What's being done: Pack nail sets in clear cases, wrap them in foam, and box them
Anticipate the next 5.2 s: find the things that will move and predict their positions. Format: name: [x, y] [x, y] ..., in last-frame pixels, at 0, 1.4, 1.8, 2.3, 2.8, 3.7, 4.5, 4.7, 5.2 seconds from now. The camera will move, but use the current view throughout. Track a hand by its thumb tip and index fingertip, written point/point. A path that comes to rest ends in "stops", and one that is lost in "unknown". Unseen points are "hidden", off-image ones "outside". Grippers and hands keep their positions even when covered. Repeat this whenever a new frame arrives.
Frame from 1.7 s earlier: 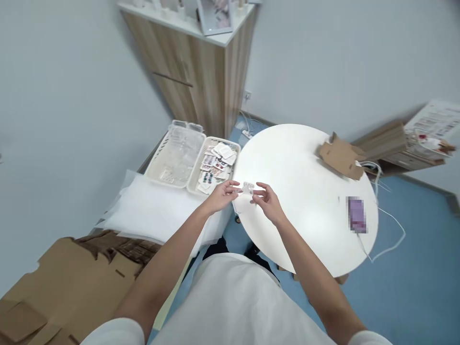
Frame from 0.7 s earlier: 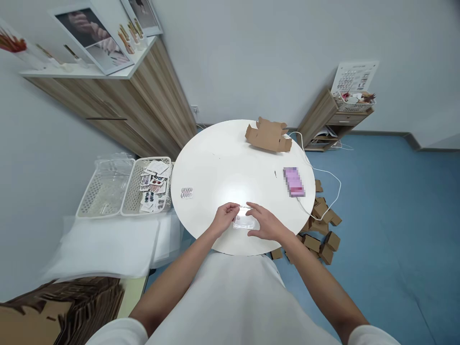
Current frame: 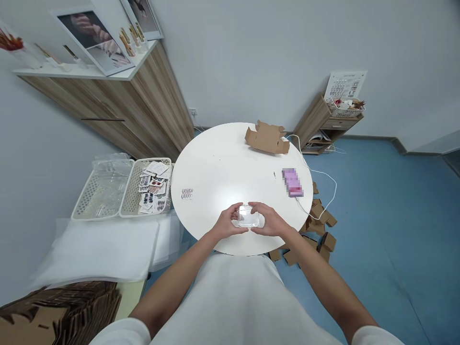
clear plastic hinged case: [247, 217] [248, 205] [246, 209] [245, 209] [245, 201] stops
card of press-on nails: [187, 194] [187, 194] [187, 194] [187, 194] [187, 194] [187, 194] [193, 195] [210, 198] [246, 208]
left hand: [247, 230]/[245, 205] [244, 223]/[241, 216] [242, 221]/[240, 216] [240, 225]/[238, 216] unknown
right hand: [254, 230]/[251, 216] [261, 198]/[255, 199] [253, 220]/[253, 214] [252, 225]/[253, 215] [253, 217]/[251, 209] [194, 201]/[194, 190] [197, 202]/[197, 187] [216, 205]/[215, 190] [251, 215]/[249, 202]

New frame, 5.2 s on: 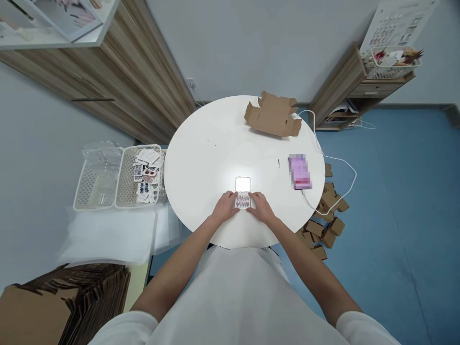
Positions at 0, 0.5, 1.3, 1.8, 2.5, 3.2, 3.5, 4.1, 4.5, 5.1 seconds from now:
clear plastic hinged case: [243, 192] [243, 193] [242, 196] [242, 197] [241, 201] [240, 198] [224, 198] [177, 183] stops
card of press-on nails: [243, 201] [242, 201] [241, 203] [241, 205] [240, 202] [240, 199] [224, 200] [176, 183] stops
left hand: [238, 209]/[240, 194] [237, 210]/[241, 195] [236, 205]/[236, 200] [235, 208]/[234, 202] [233, 205]/[234, 199] [235, 205]/[233, 202] [219, 206]/[216, 201] [174, 192]/[171, 183] [177, 193]/[173, 183] [162, 225]/[157, 216]
right hand: [248, 209]/[247, 194] [248, 209]/[247, 195] [249, 205]/[249, 195] [252, 192]/[250, 190] [249, 201]/[249, 193] [248, 200]/[250, 191] [231, 204]/[232, 195] [183, 188]/[183, 179] [185, 188]/[185, 180] [180, 202]/[177, 191]

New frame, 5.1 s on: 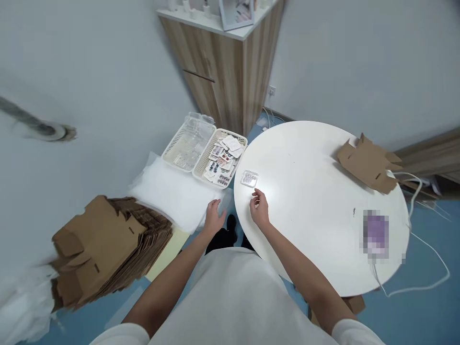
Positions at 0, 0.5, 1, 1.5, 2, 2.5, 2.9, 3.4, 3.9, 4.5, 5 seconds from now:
clear plastic hinged case: [249, 178] [249, 178] [249, 178] [249, 178] [249, 178] [249, 178] [249, 178] [249, 178] [249, 178] [250, 180] [285, 210]
card of press-on nails: [249, 178] [249, 178] [249, 178] [249, 178] [249, 178] [249, 178] [249, 178] [249, 178] [249, 178] [250, 180] [284, 211]
white foam sheet: hidden [173, 190] [168, 192] [162, 191] [165, 195] [257, 209] [301, 226] [306, 216] stops
left hand: [224, 210]/[221, 200] [189, 215]/[185, 207] [184, 210]/[185, 207] [176, 204]/[181, 205] [181, 207]/[182, 206] [242, 214]/[234, 203] [283, 228]/[279, 212] [287, 239]/[290, 227] [281, 228]/[280, 213] [244, 188]/[243, 177] [272, 220]/[278, 208]
right hand: [253, 200]/[254, 189] [199, 204]/[197, 193] [186, 214]/[183, 209] [179, 210]/[182, 201] [191, 194]/[191, 191] [288, 218]/[282, 211] [321, 251]/[317, 242] [311, 254]/[310, 241] [303, 241]/[306, 230] [253, 197]/[255, 182] [284, 234]/[287, 215]

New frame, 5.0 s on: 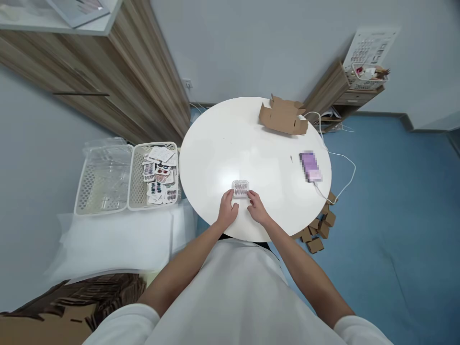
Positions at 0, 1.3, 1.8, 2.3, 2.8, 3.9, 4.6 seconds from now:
clear plastic hinged case: [241, 189] [265, 203] [265, 203] [265, 203] hidden hidden hidden
white foam sheet: [244, 182] [263, 190] [263, 186] [264, 188] [263, 203] [257, 198] [262, 198]
left hand: [234, 204]/[235, 190] [253, 222]/[257, 221] [249, 207]/[250, 202] [256, 216]/[262, 209] [259, 226]/[261, 219] [243, 207]/[243, 207] [259, 219]/[263, 203]
right hand: [250, 209]/[245, 192] [273, 224]/[271, 218] [278, 207]/[275, 207] [269, 216]/[267, 210] [272, 226]/[270, 221] [271, 202]/[267, 198] [270, 219]/[264, 209]

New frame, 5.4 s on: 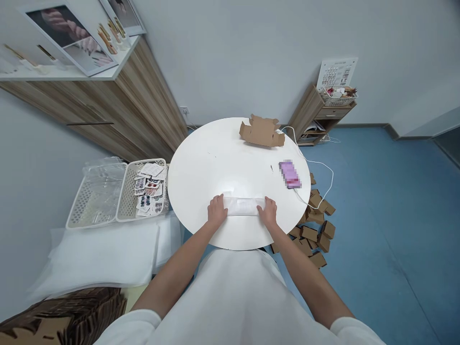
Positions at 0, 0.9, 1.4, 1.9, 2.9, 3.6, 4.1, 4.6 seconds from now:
white foam sheet: [243, 205] [232, 209] [230, 211] [230, 209] [232, 209] [233, 207] [232, 206] [218, 202]
left hand: [226, 209]/[226, 198] [230, 222]/[222, 210] [225, 215]/[219, 209] [232, 230]/[234, 217] [225, 212]/[227, 211] [226, 211]/[225, 204] [224, 208]/[219, 208] [211, 207]/[211, 206]
right hand: [259, 208]/[264, 199] [246, 213]/[244, 211] [239, 219]/[243, 208] [236, 227]/[232, 213] [237, 209]/[238, 213] [237, 209]/[239, 205] [245, 209]/[244, 208] [224, 206]/[226, 203]

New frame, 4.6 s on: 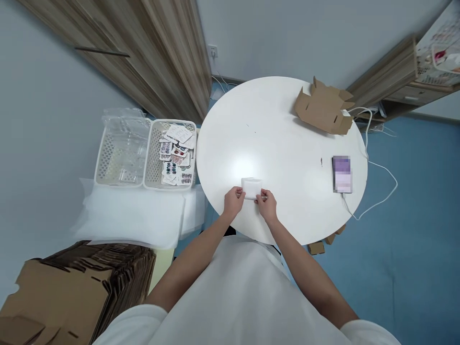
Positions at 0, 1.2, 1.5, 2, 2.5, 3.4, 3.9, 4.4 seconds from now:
white foam sheet: [252, 189] [214, 162] stops
flat cardboard box blank: [54, 302] [54, 302] [54, 302] [54, 302] [68, 305] [36, 331] outside [60, 308]
left hand: [244, 193]/[243, 190] [218, 191]/[209, 179] [213, 233]/[212, 223] [111, 302]/[102, 293] [108, 319]/[108, 311] [72, 342]/[90, 329] outside outside
right hand: [259, 195]/[260, 191] [230, 181]/[235, 173] [237, 213]/[236, 201] [143, 263]/[137, 257] [110, 270]/[103, 270] [73, 324]/[70, 319] [69, 317]/[76, 280] [99, 283]/[90, 266]

